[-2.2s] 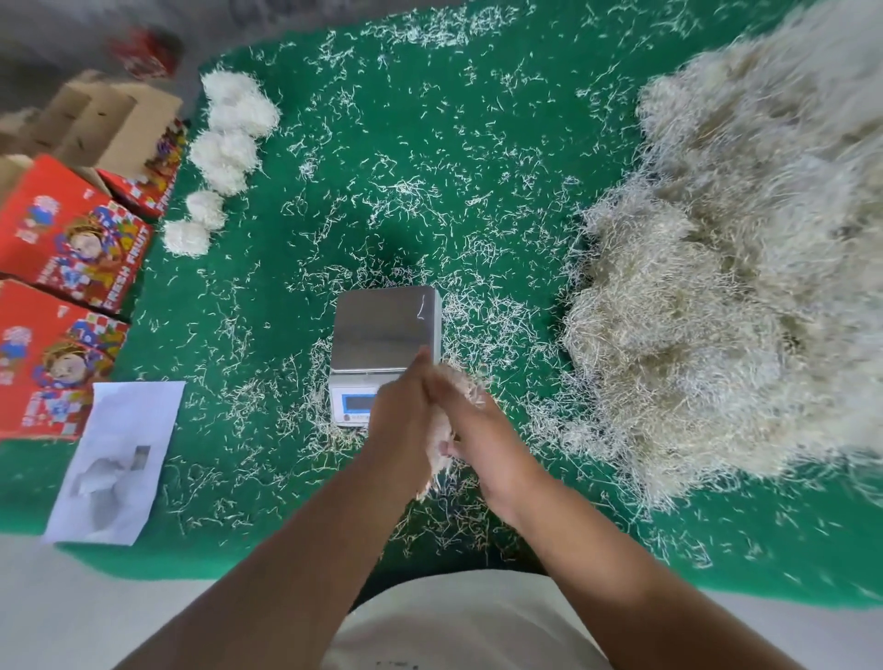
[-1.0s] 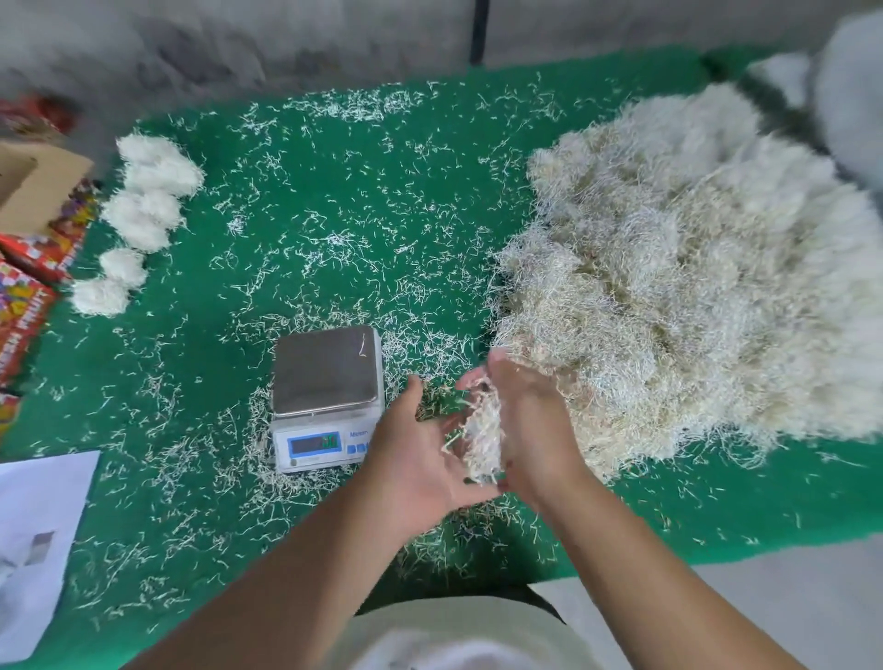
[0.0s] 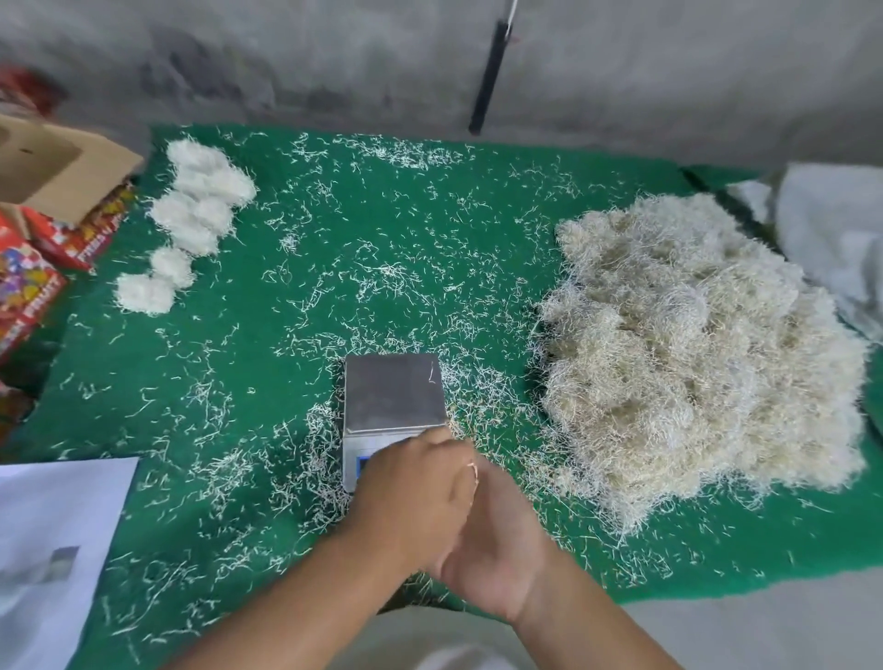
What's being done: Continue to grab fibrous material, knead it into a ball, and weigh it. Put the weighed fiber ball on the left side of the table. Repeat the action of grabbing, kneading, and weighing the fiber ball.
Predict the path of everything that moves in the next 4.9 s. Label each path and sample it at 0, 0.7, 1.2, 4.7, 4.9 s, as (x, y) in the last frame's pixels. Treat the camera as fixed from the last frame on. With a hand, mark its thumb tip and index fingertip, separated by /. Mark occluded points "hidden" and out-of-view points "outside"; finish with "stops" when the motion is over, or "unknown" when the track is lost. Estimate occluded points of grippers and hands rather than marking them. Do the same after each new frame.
white fiber ball: (469, 479) (304, 524) (424, 337) hidden hidden
left hand: (459, 458)/(461, 477) (321, 483)/(337, 480) (226, 549)/(238, 541) unknown
right hand: (446, 446)/(402, 457) (321, 520)/(334, 520) (432, 343)/(442, 361) unknown

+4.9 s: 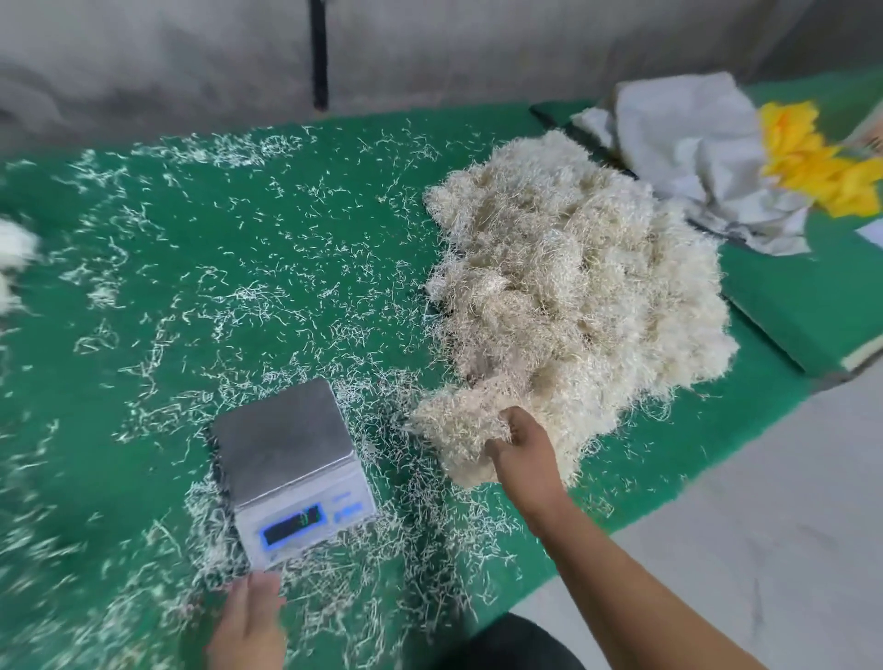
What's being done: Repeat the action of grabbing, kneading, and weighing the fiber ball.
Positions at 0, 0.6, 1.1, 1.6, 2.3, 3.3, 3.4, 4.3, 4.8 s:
white fiber ball: hidden (456, 448) (457, 436) (434, 472) (496, 398) (554, 388) (543, 388) (547, 330) (498, 383)

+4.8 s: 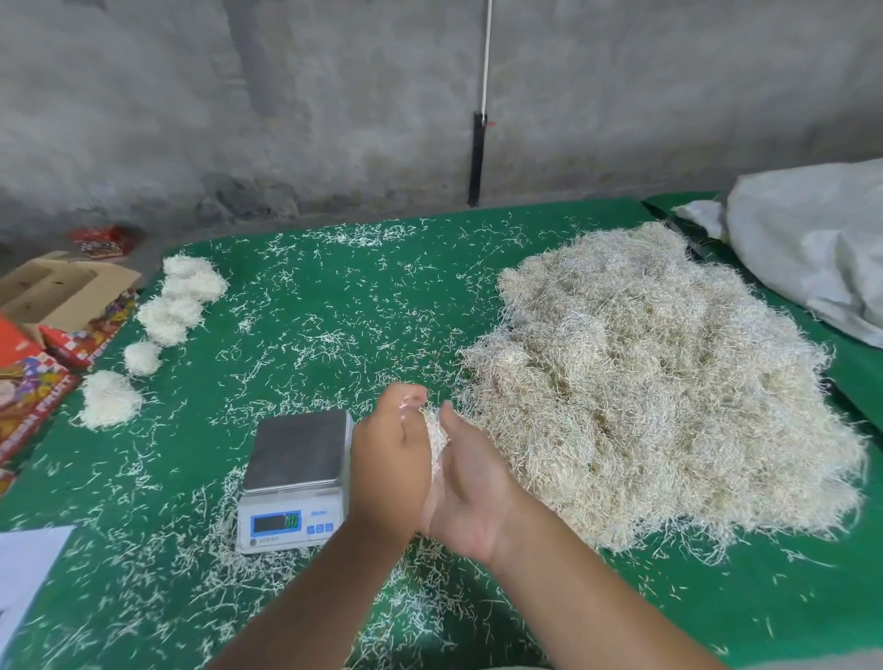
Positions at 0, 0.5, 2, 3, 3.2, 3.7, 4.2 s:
white fiber ball: (433, 437) (359, 526) (300, 438) stops
loose tuft of white fibers: hidden (447, 439) (447, 439) (447, 439) (446, 438) (423, 478) (429, 532)
left hand: (405, 407)/(429, 393) (312, 516)/(320, 511) (188, 628)/(202, 629) outside outside (309, 541)/(314, 546) (395, 581)/(383, 549)
right hand: (427, 403)/(387, 428) (362, 528)/(371, 521) (397, 445)/(393, 441) (367, 426)/(393, 402) (434, 454)/(440, 460) (418, 475)/(422, 488) (431, 540)/(421, 573)

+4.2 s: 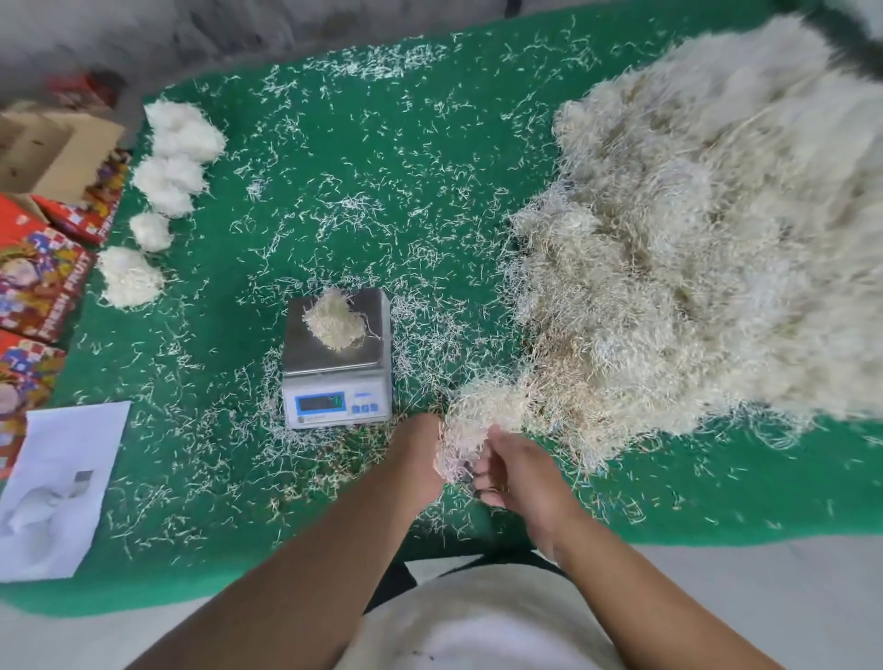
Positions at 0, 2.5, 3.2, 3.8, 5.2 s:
loose tuft of white fibers: (480, 419) (181, 346) (296, 330) (294, 330) hidden
left hand: (448, 466)/(433, 434) (155, 314)/(150, 315) (259, 314)/(274, 302) (217, 370)/(222, 358) (315, 305)/(289, 278)
right hand: (487, 431)/(477, 462) (437, 444)/(448, 438) (436, 475)/(436, 471) (431, 440)/(428, 438) (492, 499)/(484, 496)

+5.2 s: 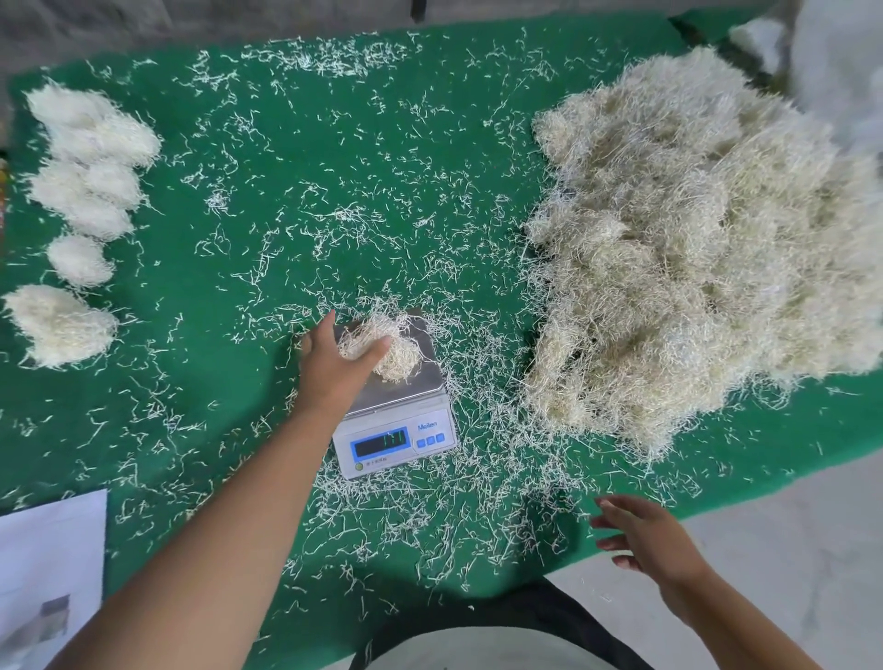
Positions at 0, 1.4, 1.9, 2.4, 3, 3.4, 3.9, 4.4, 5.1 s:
white fiber ball: (390, 351) (373, 360) (391, 363) (379, 358) (379, 358) (379, 358) (391, 356) (405, 387) (434, 447)
left hand: (390, 338)/(334, 309) (361, 342)/(356, 329) (372, 357)/(376, 359) (350, 316)/(353, 311) (294, 345)/(293, 346) (328, 340)/(304, 318) (397, 419)/(393, 313) (375, 399)/(397, 379) (424, 446)/(438, 424)
right hand: (607, 508)/(595, 507) (380, 345)/(372, 291) (450, 338)/(458, 361) (666, 379)/(668, 363) (586, 381)/(610, 422) (583, 388)/(610, 427) (590, 444)/(617, 482) (607, 486)/(628, 525) (426, 412)/(378, 431)

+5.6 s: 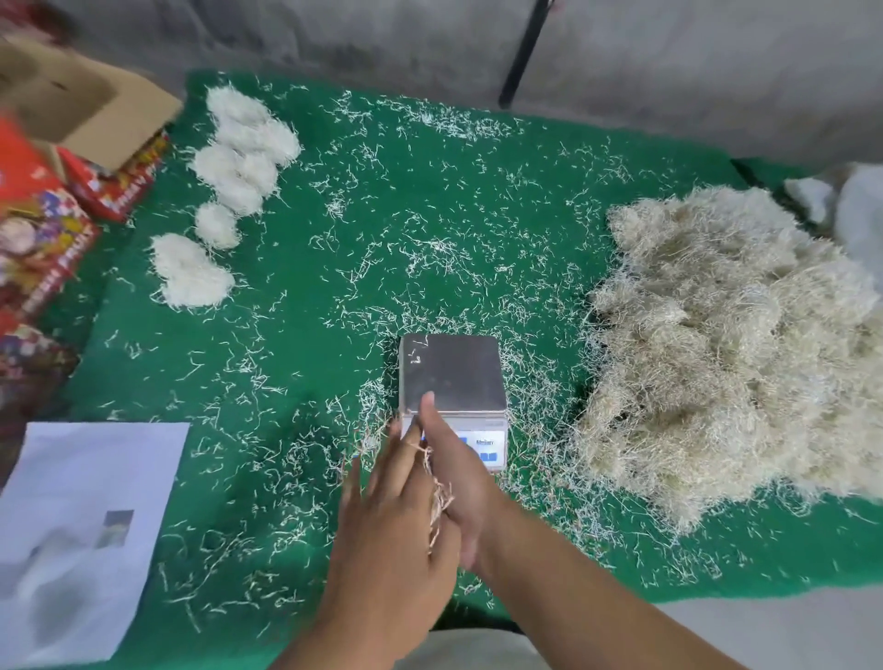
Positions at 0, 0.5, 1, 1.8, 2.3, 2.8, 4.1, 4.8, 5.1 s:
white fiber ball: (433, 495) (284, 506) (330, 462) (459, 314) (388, 404) (436, 466) (460, 377) stops
right hand: (425, 389)/(380, 449) (291, 476)/(269, 417) (327, 477)/(319, 417) (448, 304)/(469, 293) (389, 408)/(384, 381) (454, 397)/(390, 429) (476, 351)/(481, 331) (533, 370)/(525, 361) (504, 367)/(499, 359)

